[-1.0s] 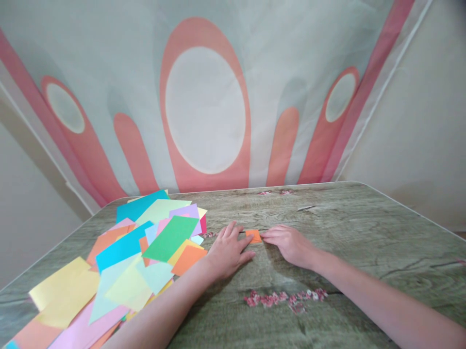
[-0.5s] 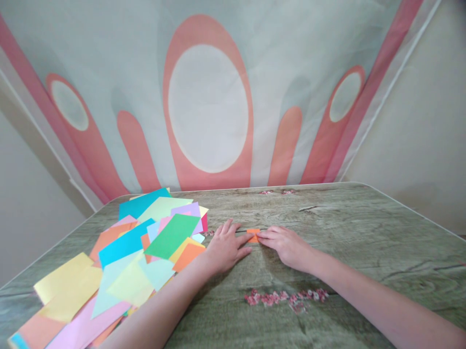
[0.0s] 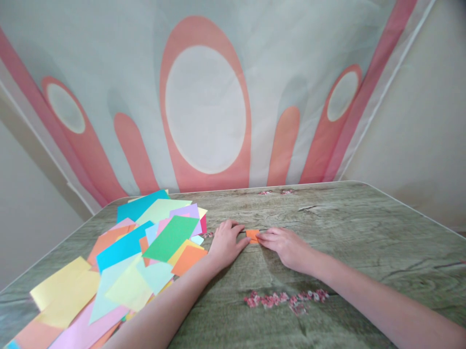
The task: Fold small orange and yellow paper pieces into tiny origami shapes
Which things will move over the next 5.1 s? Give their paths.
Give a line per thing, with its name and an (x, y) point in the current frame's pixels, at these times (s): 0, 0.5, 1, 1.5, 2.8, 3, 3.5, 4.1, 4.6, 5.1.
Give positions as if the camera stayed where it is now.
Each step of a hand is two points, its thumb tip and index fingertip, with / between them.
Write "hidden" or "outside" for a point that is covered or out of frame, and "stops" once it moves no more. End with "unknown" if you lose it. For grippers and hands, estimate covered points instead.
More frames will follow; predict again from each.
left hand: (249, 239)/(246, 228) (254, 245)/(247, 233) (256, 243)/(252, 240) (256, 241)/(257, 243) (255, 245)/(255, 247) (256, 247)/(255, 250) (255, 242)/(254, 246) (253, 241)/(255, 238) (253, 244)/(257, 244) (255, 249)/(256, 248)
right hand: (268, 247)/(256, 243) (273, 249)/(257, 245) (264, 244)/(261, 240) (265, 241)/(264, 244) (264, 244)/(264, 246) (265, 245)/(264, 247) (265, 244)/(266, 245) stops

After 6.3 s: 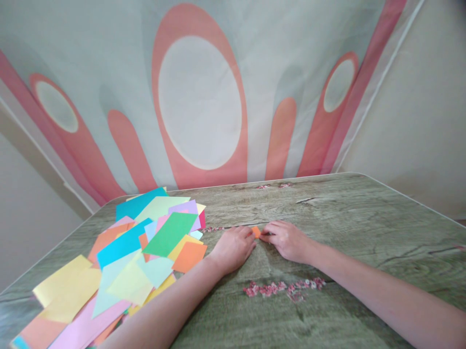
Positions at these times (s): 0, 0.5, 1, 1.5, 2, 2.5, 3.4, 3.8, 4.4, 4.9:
left hand: (257, 244)/(255, 241) (259, 249)/(257, 237) (258, 255)/(255, 236) (256, 253)/(252, 239) (252, 253)/(250, 241) (251, 245)/(250, 233) (251, 240)/(253, 228) (252, 239)/(252, 226) (253, 242)/(257, 230) (253, 242)/(256, 233)
right hand: (267, 241)/(260, 242) (266, 241)/(258, 243) (266, 240)/(259, 243) (265, 242)/(259, 243) (265, 242)/(259, 243) (262, 242)/(253, 238) (265, 240)/(253, 239) (268, 241)/(253, 237) (271, 231)/(258, 225) (269, 228)/(256, 225)

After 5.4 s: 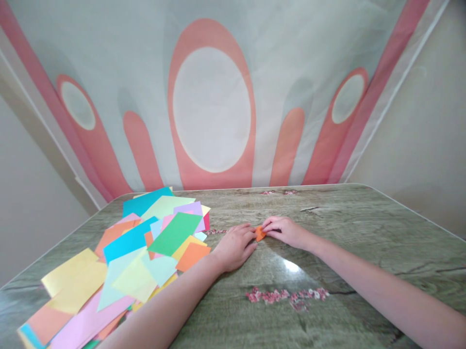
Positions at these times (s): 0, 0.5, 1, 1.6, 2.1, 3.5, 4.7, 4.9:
right hand: (266, 234)/(260, 234) (263, 230)/(262, 234) (262, 230)/(264, 233) (262, 230)/(264, 233) (262, 229)/(266, 233) (264, 230)/(263, 229) (264, 224)/(264, 226) (268, 224)/(262, 226)

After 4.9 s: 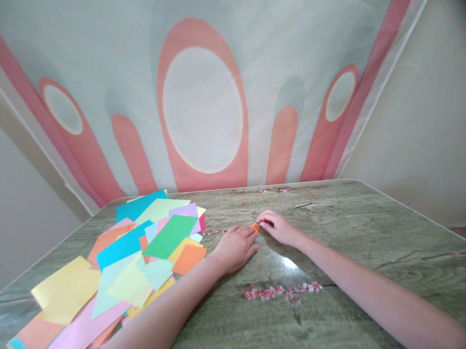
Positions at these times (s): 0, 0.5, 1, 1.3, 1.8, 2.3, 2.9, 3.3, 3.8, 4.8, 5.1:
left hand: (260, 248)/(260, 235) (259, 248)/(258, 240) (258, 248)/(256, 245) (257, 248)/(257, 246) (253, 244)/(259, 241) (250, 242)/(261, 238) (249, 247)/(260, 239) (248, 246)/(258, 239) (251, 243)/(257, 239) (258, 228)/(255, 228) (256, 225)/(253, 233)
right hand: (263, 223)/(257, 225) (263, 232)/(253, 232) (268, 230)/(255, 232) (267, 230)/(254, 231) (261, 231)/(254, 229) (256, 230)/(254, 228) (257, 228)/(256, 222) (256, 230)/(256, 224) (256, 233)/(257, 225) (259, 222)/(263, 228) (260, 220)/(260, 226)

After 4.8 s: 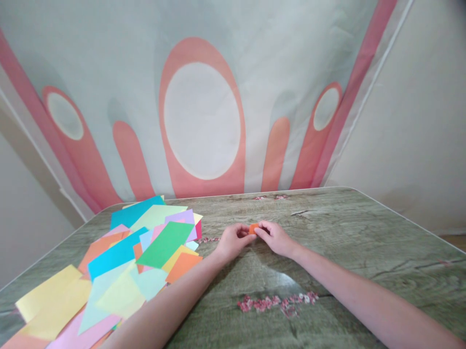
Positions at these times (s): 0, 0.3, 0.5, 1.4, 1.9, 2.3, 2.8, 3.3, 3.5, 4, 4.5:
small folded orange paper: (253, 229) (253, 225) (254, 227) (252, 234) (254, 235) (251, 233) (249, 243) (253, 233) stops
left hand: (255, 236)/(252, 236) (253, 233)/(249, 241) (253, 234)/(251, 242) (251, 234)/(251, 237) (251, 236)/(252, 238) (248, 231)/(248, 234) (251, 234)/(250, 239) (248, 233)/(247, 233) (248, 232)/(249, 225) stops
right hand: (255, 230)/(259, 236) (257, 228)/(257, 234) (256, 230)/(258, 236) (256, 234)/(256, 237) (257, 236)/(255, 235) (257, 233)/(255, 234) (253, 239)/(255, 244) (256, 230)/(257, 233) (256, 229)/(254, 228) stops

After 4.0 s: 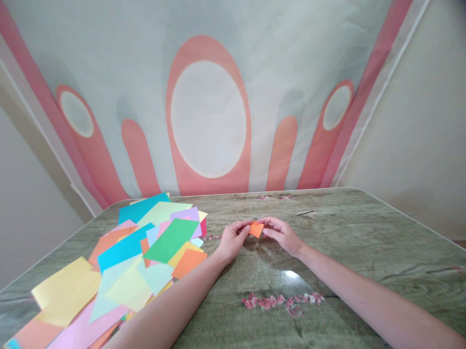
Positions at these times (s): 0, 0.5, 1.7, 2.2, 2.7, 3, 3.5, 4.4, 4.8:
small folded orange paper: (256, 230) (257, 230) (257, 230) (257, 230) (258, 231) (258, 231) (255, 235) (255, 235) (254, 239)
left hand: (250, 228)/(254, 223) (251, 228)/(255, 224) (252, 229)/(256, 224) (252, 229)/(256, 225) (252, 231)/(257, 225) (257, 234)/(258, 227) (254, 241)/(257, 232) (254, 237)/(256, 234) (250, 238)/(253, 238)
right hand: (264, 231)/(259, 225) (264, 230)/(259, 226) (264, 229)/(259, 225) (264, 230)/(259, 225) (264, 232)/(259, 226) (263, 232)/(258, 227) (262, 237)/(258, 233) (258, 238)/(258, 242) (258, 240)/(255, 243)

